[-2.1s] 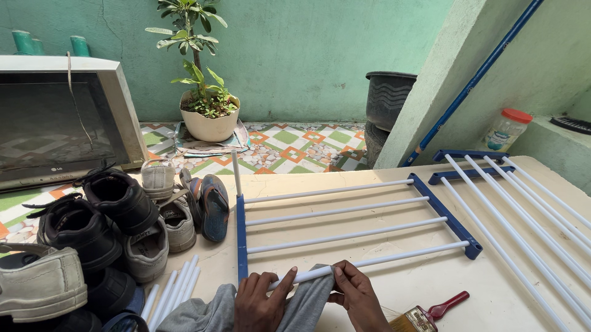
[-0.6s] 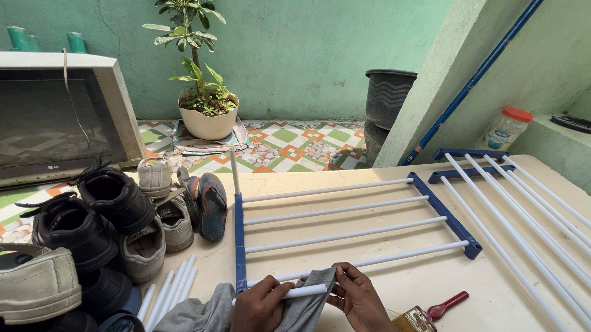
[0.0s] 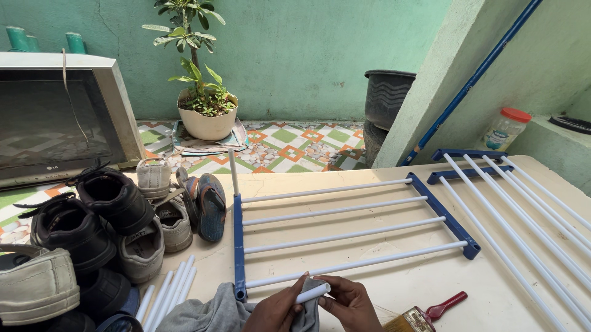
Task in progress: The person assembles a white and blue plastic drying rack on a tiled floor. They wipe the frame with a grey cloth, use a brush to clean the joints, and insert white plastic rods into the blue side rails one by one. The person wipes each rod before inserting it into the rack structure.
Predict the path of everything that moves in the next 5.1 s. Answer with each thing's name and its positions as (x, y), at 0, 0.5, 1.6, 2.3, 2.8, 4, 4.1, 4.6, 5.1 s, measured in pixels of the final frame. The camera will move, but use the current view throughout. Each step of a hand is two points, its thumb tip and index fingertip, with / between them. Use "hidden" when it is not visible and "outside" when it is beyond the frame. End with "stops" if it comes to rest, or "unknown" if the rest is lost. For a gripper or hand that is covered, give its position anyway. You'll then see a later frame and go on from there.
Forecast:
short white plastic rod: (297, 300) (296, 287) (290, 307) (261, 269) (277, 278) (265, 271) stops
grey cloth: (277, 319) (285, 314) (232, 311) (267, 314) (265, 317) stops
left hand: (303, 305)/(306, 272) (290, 296)/(298, 280) (304, 306)/(299, 297) (244, 262)/(250, 262) (257, 269)/(266, 270) (259, 268)/(267, 263) (260, 269)/(266, 264) (262, 270)/(268, 266) (264, 272)/(268, 266)
right hand: (319, 301)/(317, 278) (328, 288)/(327, 278) (303, 304)/(299, 289) (323, 287)/(318, 273) (311, 296)/(307, 276) (322, 287)/(315, 282) (322, 286)/(312, 278) (318, 287)/(316, 285) (314, 288)/(317, 287)

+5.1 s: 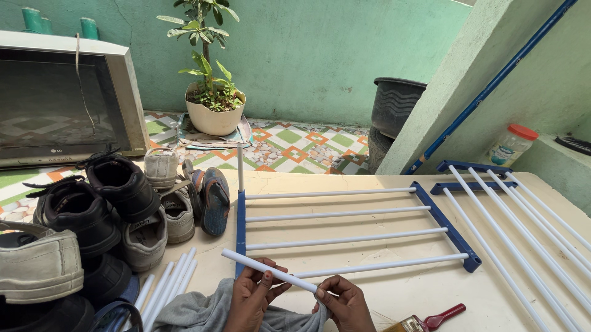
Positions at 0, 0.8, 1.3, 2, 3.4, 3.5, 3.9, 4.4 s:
short white plastic rod: (270, 270) (264, 273) (259, 271) (270, 279) (267, 266) (278, 272) (390, 262) (449, 265)
grey cloth: (268, 318) (266, 319) (262, 321) (270, 319) (279, 308) stops
left hand: (269, 270)/(273, 265) (275, 273)/(274, 268) (253, 275)/(276, 249) (272, 284)/(287, 262) (260, 263)/(264, 257) (274, 270)/(276, 263) (270, 295)/(284, 270) (258, 284)/(261, 269)
right hand: (318, 290)/(320, 290) (316, 294)/(317, 291) (319, 291)/(319, 285) (323, 291)/(324, 286) (308, 303)/(317, 273) (308, 301)/(314, 275) (407, 270)/(408, 266) (444, 265)/(445, 263)

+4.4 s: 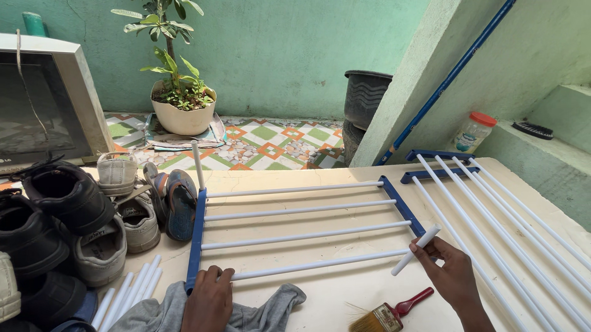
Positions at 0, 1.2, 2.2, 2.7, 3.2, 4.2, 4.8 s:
short white plastic rod: (416, 250) (382, 261) (388, 264) (425, 168) (395, 151) (390, 153) (390, 153)
white and blue rack shelf: (306, 223) (306, 223) (306, 223) (307, 217) (301, 213) stops
left hand: (230, 286)/(232, 270) (235, 291)/(235, 271) (266, 289)/(265, 266) (312, 270)/(304, 248) (312, 269)/(305, 245) (311, 269)/(303, 249) (311, 268)/(302, 249)
right hand: (411, 251)/(413, 248) (379, 264)/(373, 249) (380, 270)/(378, 266) (434, 162)/(432, 160) (397, 143)/(404, 142) (397, 135)/(396, 129) (401, 133)/(398, 131)

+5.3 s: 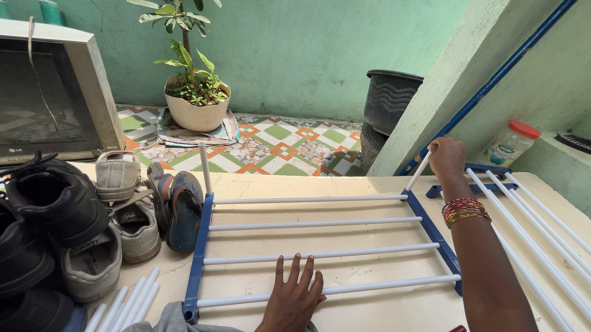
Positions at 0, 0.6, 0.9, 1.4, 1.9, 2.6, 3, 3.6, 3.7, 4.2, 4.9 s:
right hand: (430, 148)/(431, 148) (427, 150)/(431, 149) (426, 146)/(433, 151) (433, 149)/(436, 154) (431, 154)/(433, 155) (431, 145)/(423, 143) (430, 151)/(426, 150) (448, 153)/(439, 151) (464, 160)/(443, 155) (441, 174)/(446, 166) (426, 159)/(447, 153)

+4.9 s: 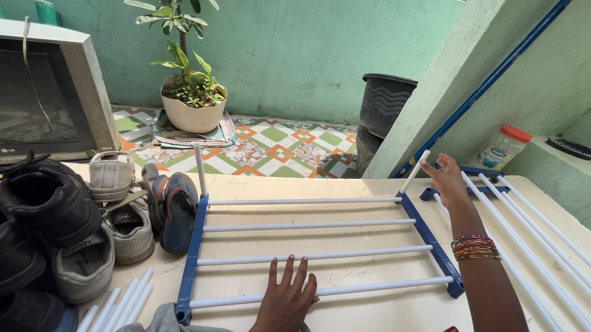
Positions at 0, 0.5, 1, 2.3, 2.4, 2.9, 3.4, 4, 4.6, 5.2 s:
short white plastic rod: (415, 172) (418, 172) (416, 173) (542, 224) stops
short white plastic rod: hidden hidden hidden hidden hidden hidden hidden (132, 293) (131, 299) (249, 254)
grey cloth: (166, 322) (166, 322) (166, 322) (166, 322) (166, 322) (166, 322) (166, 322) (166, 322) (166, 322) outside
white and blue rack shelf: (314, 241) (317, 241) (315, 241) (323, 247) (323, 247) (339, 245) (351, 251) (352, 247) stops
left hand: (319, 301)/(310, 278) (321, 299)/(311, 277) (319, 300)/(310, 278) outside/(241, 326) outside (234, 308)/(226, 272) (248, 310)/(241, 278) (138, 297)/(127, 295) (143, 296)/(143, 294) (250, 262)/(263, 241)
right hand: (423, 162)/(443, 156) (424, 155)/(421, 155) (427, 153)/(428, 153) (361, 306)/(361, 289) (353, 310)/(346, 287) (376, 296)/(373, 286) (369, 295)/(369, 277) (351, 297)/(346, 287) (348, 307)/(345, 289) outside

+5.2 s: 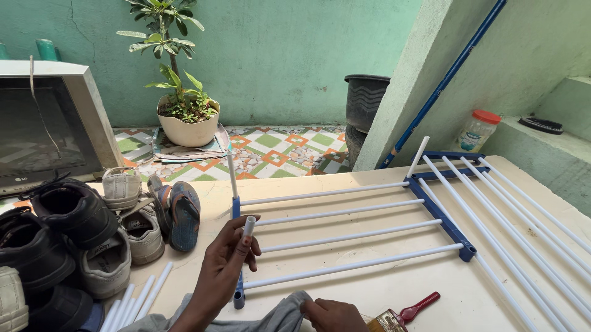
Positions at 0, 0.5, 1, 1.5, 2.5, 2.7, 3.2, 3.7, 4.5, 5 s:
short white plastic rod: (248, 232) (313, 284) (322, 294) (309, 272) (321, 276) (334, 280) (338, 288) (314, 294) (281, 246) (283, 250)
grey cloth: (259, 323) (324, 288) (312, 304) (305, 303) (319, 302) (323, 299) (321, 308) (302, 320) (289, 309) (287, 310)
left hand: (248, 237)/(258, 222) (321, 282)/(322, 267) (325, 291)/(328, 295) (287, 269)/(288, 277) (305, 298)/(294, 297) (310, 307)/(304, 297) (321, 314)/(302, 299) (322, 284)/(320, 276) (275, 239)/(278, 222) (282, 247)/(287, 232)
right hand: (312, 314)/(307, 309) (355, 274)/(350, 264) (340, 290)/(344, 263) (361, 270)/(354, 264) (372, 265)/(357, 256) (365, 268)/(353, 256) (355, 281)/(348, 273) (312, 320)/(314, 304) (323, 303)/(330, 288) (316, 307)/(323, 299)

